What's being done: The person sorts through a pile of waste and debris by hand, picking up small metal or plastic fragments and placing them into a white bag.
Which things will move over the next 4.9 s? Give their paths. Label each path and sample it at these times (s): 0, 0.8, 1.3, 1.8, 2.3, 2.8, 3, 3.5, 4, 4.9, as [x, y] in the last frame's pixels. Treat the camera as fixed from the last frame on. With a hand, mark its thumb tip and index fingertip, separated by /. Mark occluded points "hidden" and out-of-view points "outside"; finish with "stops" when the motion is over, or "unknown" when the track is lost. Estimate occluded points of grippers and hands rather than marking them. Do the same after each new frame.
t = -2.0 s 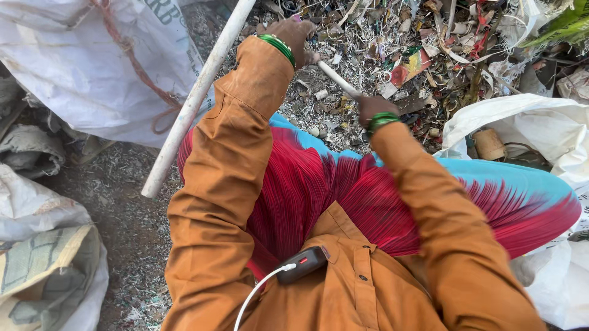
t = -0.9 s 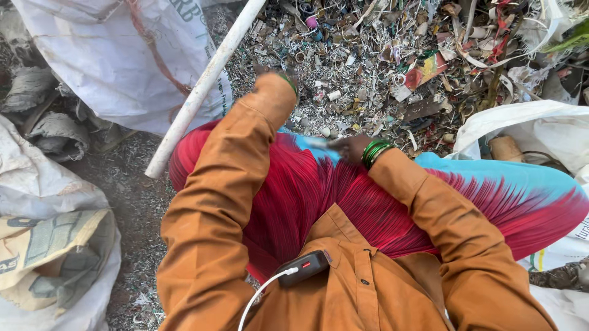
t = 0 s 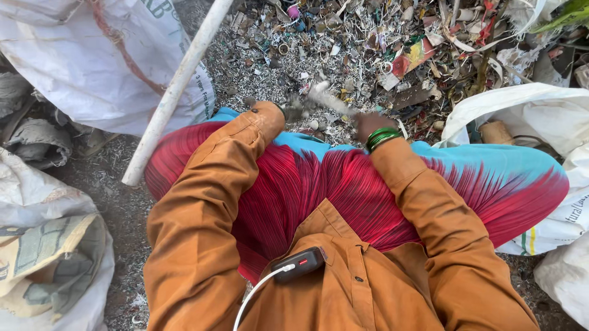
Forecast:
short white plastic pipe: [333, 103] [331, 137] [323, 129] [314, 100] [292, 115] [289, 103] [312, 66] [295, 57] [332, 65] [354, 108]
left hand: [273, 128]/[273, 122] [290, 128]/[291, 120] [287, 132]/[288, 123] [277, 141]/[275, 129] [274, 102]/[271, 82] [286, 78]/[279, 47] [276, 71]/[267, 40] [282, 52]/[274, 22] [298, 59]/[295, 30] [310, 95]/[305, 63]
right hand: [359, 121]/[356, 119] [361, 145]/[354, 141] [351, 138]/[346, 134] [342, 119]/[341, 118] [323, 125]/[317, 121] [317, 117]/[308, 113] [336, 89]/[335, 89] [309, 89]/[318, 85] [353, 85]/[352, 85] [373, 130]/[374, 132]

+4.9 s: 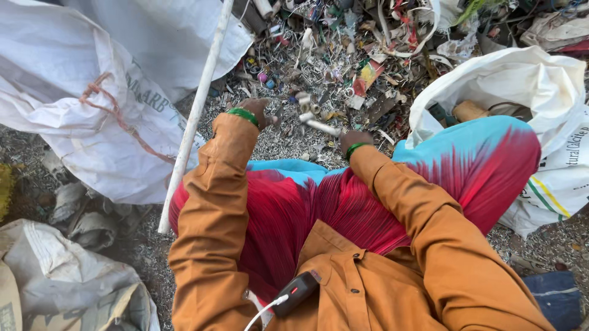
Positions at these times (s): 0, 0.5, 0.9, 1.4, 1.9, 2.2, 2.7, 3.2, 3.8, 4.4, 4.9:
short white plastic pipe: [324, 128] [332, 156] [346, 153] [368, 121] [374, 112] [367, 135] [381, 133] [391, 129] [375, 139] [378, 143] [372, 143]
left hand: [276, 121]/[267, 100] [328, 145]/[331, 112] [308, 120]/[303, 102] [304, 132]/[302, 120] [318, 132]/[317, 121] [324, 125]/[323, 116] [331, 116]/[332, 109] [332, 121]/[336, 111] [333, 104]/[333, 104] [330, 100]/[330, 97] [329, 94]/[328, 90]
right hand: [346, 140]/[348, 143] [348, 156]/[346, 153] [371, 152]/[370, 150] [386, 139]/[387, 137] [399, 127]/[401, 128] [391, 143]/[392, 142] [400, 142]/[403, 140] [398, 140]/[404, 140] [373, 145]/[372, 148] [382, 151]/[381, 154] [391, 155]/[393, 162]

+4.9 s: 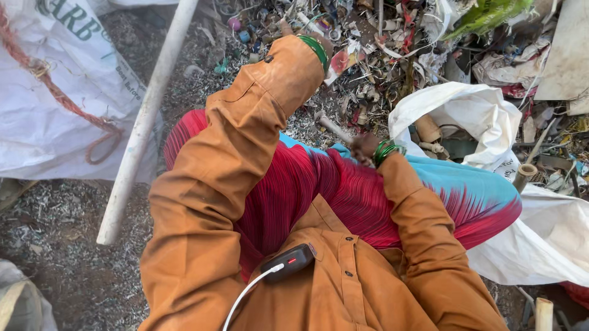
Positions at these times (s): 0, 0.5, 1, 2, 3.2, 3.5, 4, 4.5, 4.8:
short white plastic pipe: [337, 130] [323, 140] [335, 147] [378, 99] [379, 126] [364, 78] [346, 82] [285, 100] [322, 77]
red, yellow and white flattened carton: [344, 61] [344, 61] [344, 61] [344, 61] [344, 61] [350, 43] [353, 54] [360, 67] [360, 67]
left hand: [317, 68]/[315, 62] [310, 67]/[308, 58] [311, 69]/[308, 58] [316, 76]/[313, 61] [320, 76]/[316, 55] [310, 71]/[305, 48] [298, 62]/[292, 40] [292, 59]/[286, 30] [289, 51]/[286, 23]
right hand: [353, 147]/[353, 154] [346, 151]/[345, 146] [359, 153]/[358, 153] [384, 125]/[389, 124] [380, 141]/[373, 123] [369, 105]/[372, 95] [356, 103]/[358, 105] [308, 125]/[300, 117] [335, 106]/[336, 106]

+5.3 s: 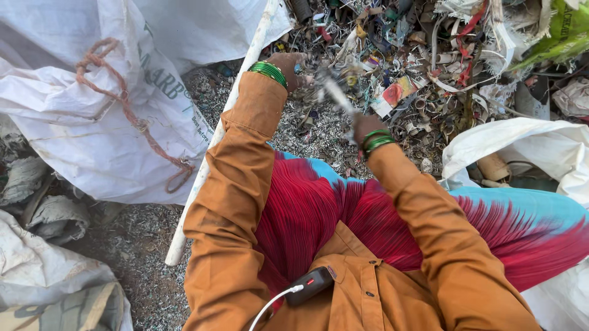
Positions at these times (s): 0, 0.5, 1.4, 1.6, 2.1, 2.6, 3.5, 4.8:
short white plastic pipe: [339, 96] [288, 120] [315, 139] [317, 137] [330, 147] [387, 106] [370, 67] [443, 102]
left hand: [310, 79]/[304, 52] [307, 82]/[302, 56] [313, 85]/[308, 59] [314, 86]/[309, 60] [311, 88]/[307, 64] [312, 85]/[310, 63] [302, 83]/[301, 55] [335, 145]/[339, 136]
right hand: [358, 120]/[358, 121] [298, 132]/[298, 129] [335, 157]/[337, 157] [337, 152]/[339, 155] [354, 163]/[351, 160] [401, 136]/[402, 134] [378, 107]/[376, 103] [355, 147]/[354, 133]

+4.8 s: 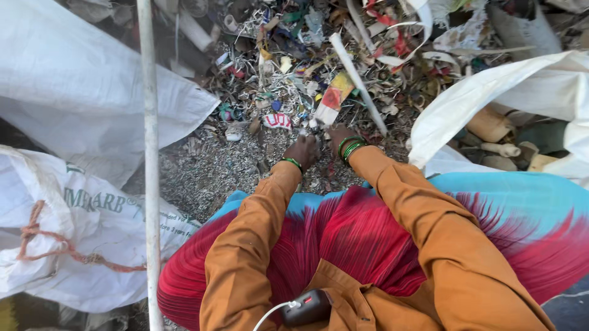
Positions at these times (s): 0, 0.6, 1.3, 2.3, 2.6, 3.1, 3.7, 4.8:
red, yellow and white flattened carton: [333, 98] [333, 98] [351, 64] [324, 73] [326, 78] [324, 102] stops
white wrapper with red lettering: [277, 120] [277, 120] [277, 120] [278, 125] [284, 133] [276, 144] stops
small white pipe stub: [327, 136] [337, 139] hidden hidden [361, 99] hidden hidden hidden
left hand: [313, 153]/[313, 141] [300, 137]/[311, 131] [321, 143]/[312, 129] [280, 116]/[268, 109] [277, 121]/[269, 116] [251, 118]/[249, 115] [269, 123]/[258, 113] [441, 107]/[424, 88]
right hand: [335, 143]/[328, 130] [339, 137]/[335, 132] [350, 81]/[365, 62] [322, 96]/[322, 88] [353, 80]/[349, 84] [335, 118]/[342, 112] [337, 128]/[336, 130] [489, 123]/[514, 99]

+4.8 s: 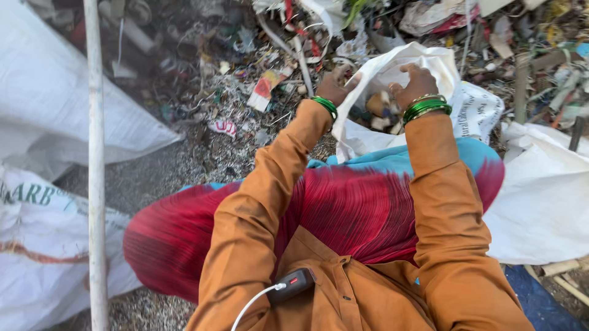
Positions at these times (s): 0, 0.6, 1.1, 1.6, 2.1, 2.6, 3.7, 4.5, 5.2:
red, yellow and white flattened carton: [265, 89] [265, 89] [265, 89] [265, 89] [265, 89] [265, 89] [293, 77] [278, 79] [278, 79]
small beige pipe coupling: [327, 106] [327, 106] [327, 106] [329, 137] hidden hidden hidden hidden hidden
small white pipe offcut: hidden hidden hidden hidden [273, 135] hidden [264, 113] hidden hidden
left hand: [360, 78]/[349, 70] [274, 150]/[282, 141] [268, 170]/[269, 170] [262, 133]/[261, 128] [275, 140]/[273, 127] [300, 159]/[298, 159] [268, 119]/[268, 108] [247, 97]/[243, 96] [337, 89]/[338, 88]
right hand: [391, 86]/[404, 68] [308, 142]/[309, 133] [320, 117]/[318, 106] [315, 112]/[316, 117] [312, 149]/[307, 148] [316, 136]/[319, 130] [292, 113]/[293, 111] [272, 106]/[275, 100] [357, 73]/[367, 79]

